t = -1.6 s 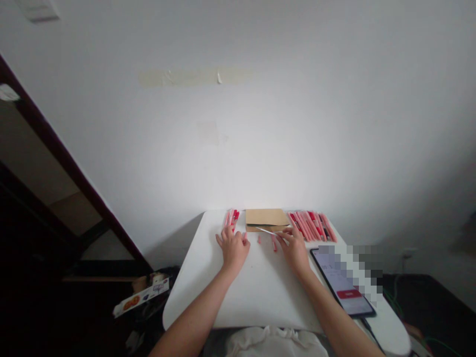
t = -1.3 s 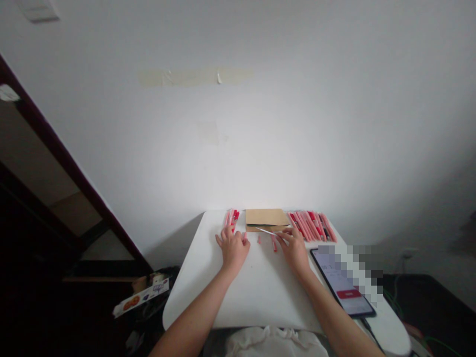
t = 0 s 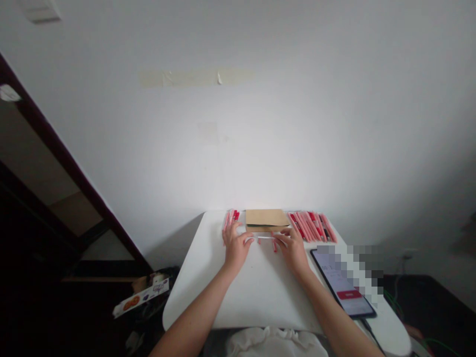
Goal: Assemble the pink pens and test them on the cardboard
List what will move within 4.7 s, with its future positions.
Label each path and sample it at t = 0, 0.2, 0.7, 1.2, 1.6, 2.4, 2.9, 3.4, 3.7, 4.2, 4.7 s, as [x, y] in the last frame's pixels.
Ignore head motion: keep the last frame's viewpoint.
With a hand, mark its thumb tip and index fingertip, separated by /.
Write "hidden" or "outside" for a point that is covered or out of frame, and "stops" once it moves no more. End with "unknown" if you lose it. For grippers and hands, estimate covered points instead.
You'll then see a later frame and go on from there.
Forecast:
white pen refill: [264, 237] [264, 238] [266, 235] [266, 235] [266, 235] [267, 235] [263, 239] [263, 239] [256, 234] stops
left hand: [250, 239]/[253, 237] [250, 239]/[252, 237] [247, 239]/[249, 241] [247, 241]/[249, 242] [246, 241]/[248, 242] [246, 240]/[248, 241] [253, 243]/[254, 238] [252, 240]/[253, 241] [245, 240]/[247, 241] [247, 244]/[248, 243] [250, 246]/[249, 246]

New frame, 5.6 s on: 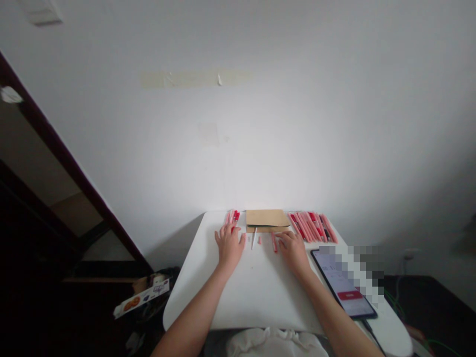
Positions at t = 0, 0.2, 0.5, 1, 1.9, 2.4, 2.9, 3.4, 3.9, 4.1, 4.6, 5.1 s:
white pen refill: [254, 238] [254, 238] [254, 238] [254, 238] [254, 238] [254, 238] [254, 238] [255, 235] [256, 235] [257, 235] [270, 237] [270, 237]
left hand: [243, 235]/[242, 231] [240, 237]/[241, 232] [240, 239]/[241, 235] [240, 238]/[240, 234] [243, 235]/[243, 233] [244, 236]/[245, 233] [254, 243]/[255, 238] [259, 244]/[258, 241] stops
right hand: [282, 241]/[275, 236] [284, 243]/[275, 236] [284, 243]/[275, 236] [283, 241]/[275, 236] [271, 243]/[266, 241] [268, 243]/[264, 245] [271, 239]/[267, 238] [275, 237]/[272, 236] [275, 238]/[271, 236] stops

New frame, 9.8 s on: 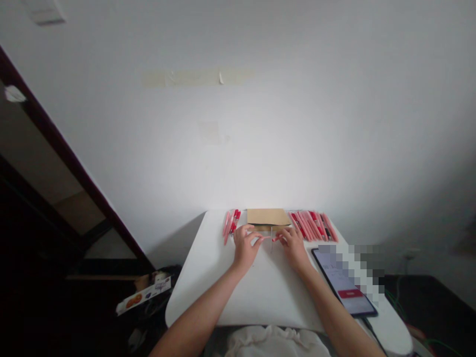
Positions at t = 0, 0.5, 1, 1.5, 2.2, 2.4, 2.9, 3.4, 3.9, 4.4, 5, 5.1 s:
left hand: [262, 239]/[262, 238] [261, 239]/[262, 238] [264, 241]/[264, 240] [262, 240]/[262, 239] [259, 240]/[259, 238] [260, 240]/[259, 238] [260, 240]/[260, 238] [260, 240]/[259, 238] [257, 240]/[258, 239] [254, 240]/[255, 237] [250, 240]/[251, 238] [250, 240]/[251, 238]

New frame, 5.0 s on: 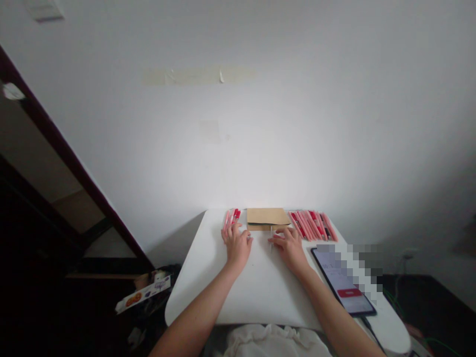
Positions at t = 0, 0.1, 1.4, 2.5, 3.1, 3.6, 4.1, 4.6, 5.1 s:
left hand: [249, 239]/[250, 237] [249, 239]/[250, 237] [250, 238]/[250, 237] [255, 237]/[256, 237] [257, 237]/[257, 237] [260, 239]/[261, 239] [262, 242]/[263, 241] [259, 238]/[260, 239] [259, 239]/[261, 235]

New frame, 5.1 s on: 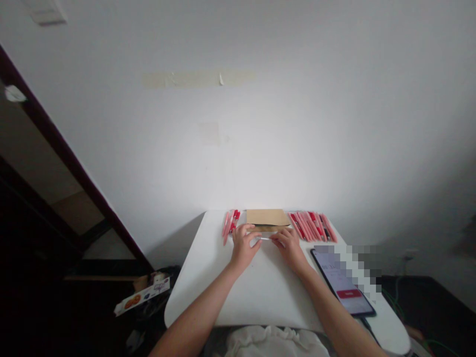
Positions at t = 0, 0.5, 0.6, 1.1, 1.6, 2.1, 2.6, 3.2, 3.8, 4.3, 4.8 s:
pink pen grip section: hidden hidden [246, 237] [245, 236] [249, 235] [253, 236] [253, 236] [255, 239] [259, 242] stops
left hand: [259, 240]/[261, 236] [246, 238]/[247, 236] [246, 238]/[246, 237] [244, 236]/[243, 239] [251, 234]/[249, 237] [256, 234]/[254, 235] [256, 237]/[255, 235] [257, 238]/[257, 238] [260, 241]/[261, 242] stops

